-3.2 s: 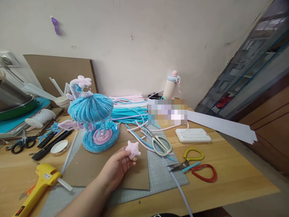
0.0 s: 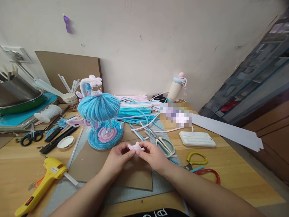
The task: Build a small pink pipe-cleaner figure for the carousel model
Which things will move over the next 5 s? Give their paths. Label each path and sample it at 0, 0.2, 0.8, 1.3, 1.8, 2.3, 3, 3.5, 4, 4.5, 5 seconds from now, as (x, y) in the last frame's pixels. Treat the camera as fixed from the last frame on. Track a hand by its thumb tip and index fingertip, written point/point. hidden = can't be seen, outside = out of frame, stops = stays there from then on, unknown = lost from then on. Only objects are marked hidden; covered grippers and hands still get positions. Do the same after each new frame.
left hand: (137, 151)/(135, 151) (138, 152)/(136, 152) (137, 152)/(136, 150) (130, 146)/(130, 139) (138, 154)/(136, 155) (140, 159)/(139, 155) (135, 153)/(135, 158) (135, 153)/(138, 160) (136, 155)/(138, 158) (138, 154)/(140, 157) (137, 154)/(137, 161)
right hand: (135, 151)/(134, 150) (135, 152)/(134, 152) (136, 151)/(137, 147) (139, 148)/(139, 147) (136, 152)/(134, 150) (139, 151)/(137, 151) (139, 152)/(137, 152) (138, 153)/(136, 154) (139, 153)/(139, 154) (140, 153)/(138, 154) (138, 154)/(136, 157)

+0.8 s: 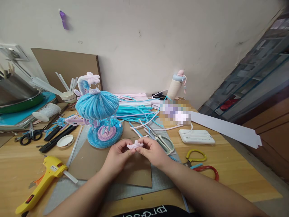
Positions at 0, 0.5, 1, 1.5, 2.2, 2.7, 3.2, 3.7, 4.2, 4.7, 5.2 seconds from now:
left hand: (136, 150)/(135, 148) (129, 144)/(130, 138) (138, 152)/(135, 153) (139, 157)/(138, 153) (134, 151)/(135, 156) (134, 151)/(137, 158) (135, 152)/(138, 156) (137, 152)/(139, 155) (136, 152)/(136, 158) (137, 153)/(137, 158) (137, 148)/(136, 147)
right hand: (135, 149)/(136, 145) (138, 146)/(138, 145) (136, 150)/(134, 148) (139, 149)/(136, 149) (138, 150)/(136, 150) (138, 151)/(135, 152) (138, 151)/(138, 152) (139, 151)/(137, 152) (137, 152)/(136, 155) (139, 152)/(141, 157) (141, 149)/(141, 150)

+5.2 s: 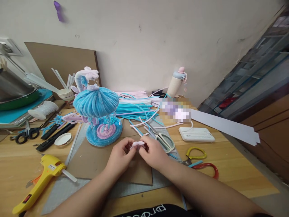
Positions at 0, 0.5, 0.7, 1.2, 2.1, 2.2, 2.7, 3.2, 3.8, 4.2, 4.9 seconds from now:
left hand: (137, 146)/(137, 145) (135, 149)/(134, 154) (136, 151)/(135, 156) (136, 147)/(136, 150) (133, 147)/(135, 147) (129, 145)/(133, 139) (128, 139)/(131, 138) (134, 146)/(133, 142) (134, 149)/(136, 149) (132, 145)/(132, 144) (132, 146)/(132, 144)
right hand: (142, 147)/(142, 148) (139, 147)/(136, 149) (139, 149)/(140, 152) (139, 147)/(137, 146) (139, 148)/(137, 145) (140, 144)/(138, 135) (138, 144)/(139, 140) (138, 146)/(137, 144) (140, 148)/(138, 147) (140, 144)/(139, 138) (140, 143)/(138, 144)

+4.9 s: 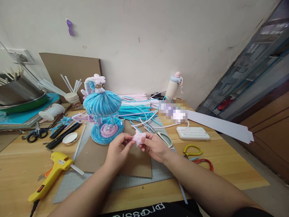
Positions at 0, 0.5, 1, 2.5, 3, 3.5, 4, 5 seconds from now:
small pink pipe-cleaner star: (139, 139) (138, 141) (138, 142) (139, 143) (137, 141) (135, 143) (136, 146) (135, 142)
left hand: (134, 141)/(133, 140) (135, 144)/(137, 147) (135, 145)/(136, 151) (136, 143)/(136, 149) (134, 138)/(135, 137) (132, 143)/(135, 138) (133, 142)/(137, 143) (133, 138)/(132, 138)
right hand: (141, 138)/(139, 139) (139, 138)/(138, 145) (138, 139)/(139, 148) (140, 137)/(139, 144) (139, 141)/(136, 142) (140, 142)/(136, 145) (139, 146)/(139, 149) (139, 144)/(137, 141)

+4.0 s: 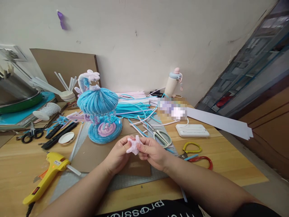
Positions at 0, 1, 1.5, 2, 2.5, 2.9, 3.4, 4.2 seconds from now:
left hand: (131, 141)/(134, 142) (131, 137)/(130, 137) (134, 139)/(135, 145) (136, 142)/(137, 150) (133, 140)/(136, 144) (132, 139)/(135, 140) (134, 143)/(137, 142) (134, 144)/(137, 145)
right hand: (137, 145)/(137, 148) (137, 143)/(135, 140) (138, 144)/(135, 144) (141, 145)/(140, 151) (139, 144)/(136, 145) (136, 143)/(136, 145) (138, 147)/(137, 148) (138, 147)/(142, 151)

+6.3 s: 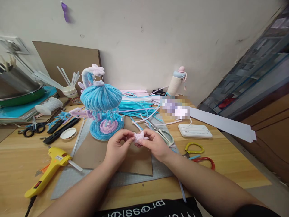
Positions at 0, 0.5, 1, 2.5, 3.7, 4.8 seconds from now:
small pink pipe-cleaner star: (140, 138) (139, 139) (140, 139) (142, 142) (128, 138) (130, 141)
single pale lilac pipe cleaner: (182, 187) (182, 187) (182, 187) (182, 187) (180, 177) (165, 154)
left hand: (134, 138)/(134, 136) (133, 139)/(136, 141) (133, 139)/(136, 140) (137, 142)/(137, 146) (125, 136)/(130, 133) (128, 138)/(132, 137)
right hand: (139, 141)/(139, 138) (141, 142)/(137, 140) (142, 142)/(137, 139) (141, 136)/(141, 140) (171, 160)/(180, 164) (150, 94)/(144, 92)

